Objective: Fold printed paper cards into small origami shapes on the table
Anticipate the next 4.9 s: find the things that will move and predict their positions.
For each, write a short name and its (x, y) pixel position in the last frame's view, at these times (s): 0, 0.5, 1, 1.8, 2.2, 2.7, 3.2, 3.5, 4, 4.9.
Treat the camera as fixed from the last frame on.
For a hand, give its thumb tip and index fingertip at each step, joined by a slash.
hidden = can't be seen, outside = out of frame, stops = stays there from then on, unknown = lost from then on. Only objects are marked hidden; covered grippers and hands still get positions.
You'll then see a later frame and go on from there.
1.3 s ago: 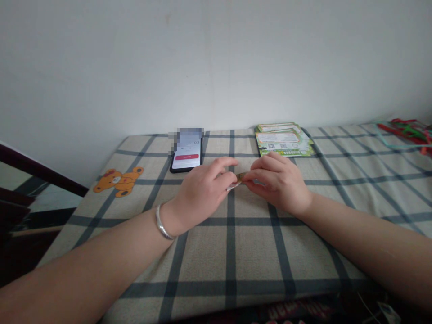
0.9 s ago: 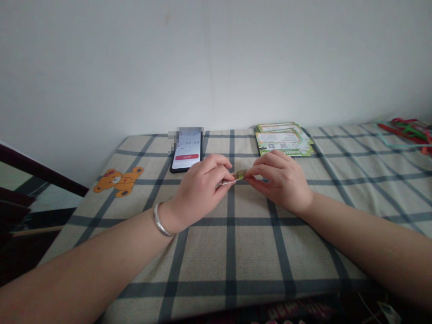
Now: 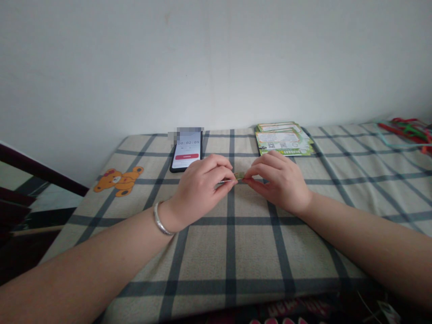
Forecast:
small folded green and white printed paper: (238, 178) (238, 179) (236, 178) (234, 169) (233, 177) (233, 175) (233, 176) (236, 177) (238, 185) (238, 184)
left hand: (232, 179)/(233, 182) (234, 182)/(234, 183) (234, 181)/(232, 180) (227, 177)/(227, 165) (234, 181)/(233, 179) (230, 178)/(231, 171) (230, 176)/(231, 171) (228, 176)/(230, 178) (233, 184)/(233, 187) (223, 185)/(235, 192)
right hand: (246, 179)/(248, 179) (247, 180)/(248, 182) (244, 179)/(244, 175) (249, 170)/(250, 173) (246, 178)/(246, 180) (247, 171)/(249, 176) (244, 175)/(246, 177) (247, 177)/(246, 178) (248, 178)/(245, 177) (246, 191)/(241, 187)

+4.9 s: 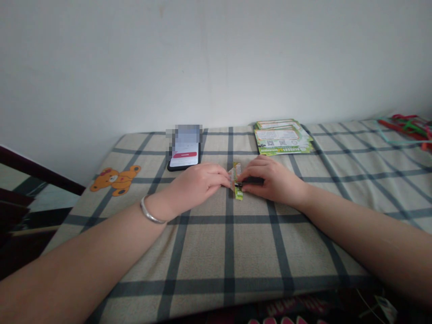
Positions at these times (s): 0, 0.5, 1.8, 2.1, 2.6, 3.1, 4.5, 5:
small folded green and white printed paper: (236, 181) (235, 183) (232, 178) (232, 178) (232, 177) (229, 177) (227, 177) (231, 169)
left hand: (221, 182)/(233, 190) (221, 184)/(233, 185) (233, 182)/(228, 182) (232, 180)/(233, 181) (231, 179)/(232, 182) (233, 179)/(233, 181) (232, 180)/(230, 183) (225, 174)/(233, 155)
right hand: (244, 188)/(239, 184) (244, 195)/(236, 192) (244, 177)/(245, 179) (245, 169)/(246, 181) (241, 179)/(243, 182) (245, 179)/(245, 180) (245, 183)/(245, 183) (250, 175)/(250, 175)

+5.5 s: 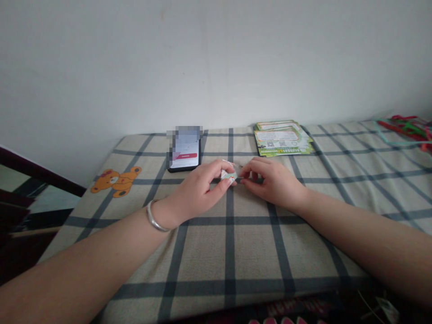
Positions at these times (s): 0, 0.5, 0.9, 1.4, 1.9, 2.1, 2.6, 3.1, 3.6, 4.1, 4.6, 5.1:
left hand: (227, 179)/(234, 174) (224, 173)/(233, 173) (224, 174)/(231, 173) (228, 177)/(234, 177) (231, 180)/(232, 183) (231, 179)/(233, 183) (232, 180)/(235, 183) (234, 182)/(236, 188) (232, 178)/(233, 182) (227, 168)/(234, 169) (226, 170)/(232, 166) (228, 172)/(226, 170)
right hand: (244, 181)/(243, 179) (246, 182)/(241, 178) (241, 191)/(240, 183) (245, 180)/(245, 179) (245, 175)/(244, 183) (241, 179)/(240, 182) (243, 183)/(243, 183) (244, 188)/(243, 187) (246, 185)/(245, 182) (251, 165)/(255, 166) (242, 176)/(247, 170) (242, 176)/(244, 175)

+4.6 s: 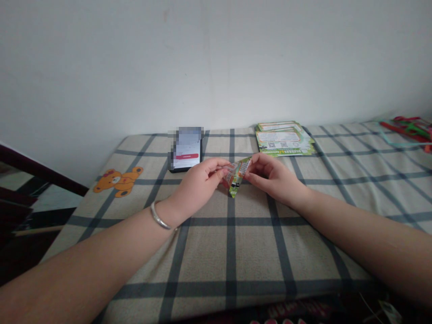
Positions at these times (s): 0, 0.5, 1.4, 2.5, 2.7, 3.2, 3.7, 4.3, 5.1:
small folded green and white printed paper: (236, 176) (237, 176) (240, 174) (231, 166) (229, 166) (229, 163) (232, 174) stops
left hand: (228, 171)/(234, 167) (230, 173)/(228, 171) (232, 174)/(227, 174) (234, 177)/(232, 169) (233, 175)/(231, 170) (232, 170)/(233, 169) (232, 174)/(233, 175) (227, 171)/(229, 172) (229, 174)/(229, 165)
right hand: (244, 177)/(249, 170) (244, 176)/(245, 176) (245, 174)/(246, 177) (243, 186)/(243, 181) (241, 185)/(244, 181) (247, 180)/(248, 182) (247, 178)/(247, 178) (247, 178)/(253, 179) (243, 183)/(240, 183)

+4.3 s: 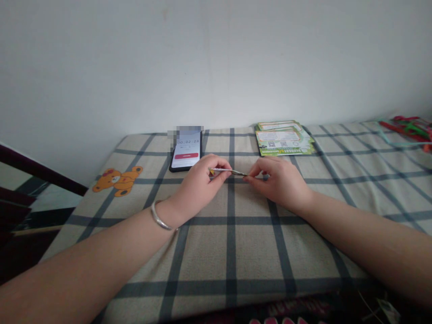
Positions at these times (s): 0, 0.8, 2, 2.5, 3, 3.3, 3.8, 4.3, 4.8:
small folded green and white printed paper: (234, 172) (235, 174) (238, 173) (237, 174) (238, 178) (239, 177) (240, 179) (239, 182) (238, 188)
left hand: (227, 170)/(230, 171) (229, 173)/(230, 164) (240, 180)/(236, 162) (235, 176)/(236, 163) (237, 180)/(239, 163) (235, 177)/(238, 161) (234, 179)/(239, 162) (232, 185)/(242, 169) (228, 185)/(246, 179)
right hand: (247, 178)/(253, 179) (244, 182)/(240, 182) (243, 182)/(241, 179) (241, 182)/(239, 180) (243, 184)/(240, 178) (243, 185)/(242, 177) (245, 179)/(246, 177) (248, 180)/(246, 177) (250, 183)/(249, 182)

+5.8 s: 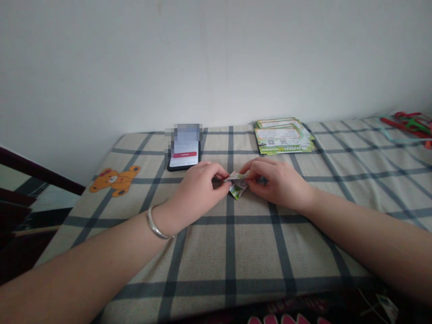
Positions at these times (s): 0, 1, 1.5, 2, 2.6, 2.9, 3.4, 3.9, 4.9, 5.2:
left hand: (228, 182)/(227, 180) (225, 185)/(229, 185) (226, 186)/(228, 186) (224, 189)/(229, 185) (227, 198)/(232, 180) (225, 195)/(230, 183) (220, 193)/(227, 188) (219, 197)/(228, 189) (215, 197)/(231, 192) (218, 200)/(230, 193)
right hand: (248, 183)/(249, 184) (248, 192)/(239, 192) (248, 196)/(236, 192) (248, 190)/(241, 195) (246, 192)/(240, 187) (244, 190)/(239, 184) (245, 188)/(238, 180) (251, 188)/(253, 190) (251, 191)/(236, 179) (249, 191)/(244, 188)

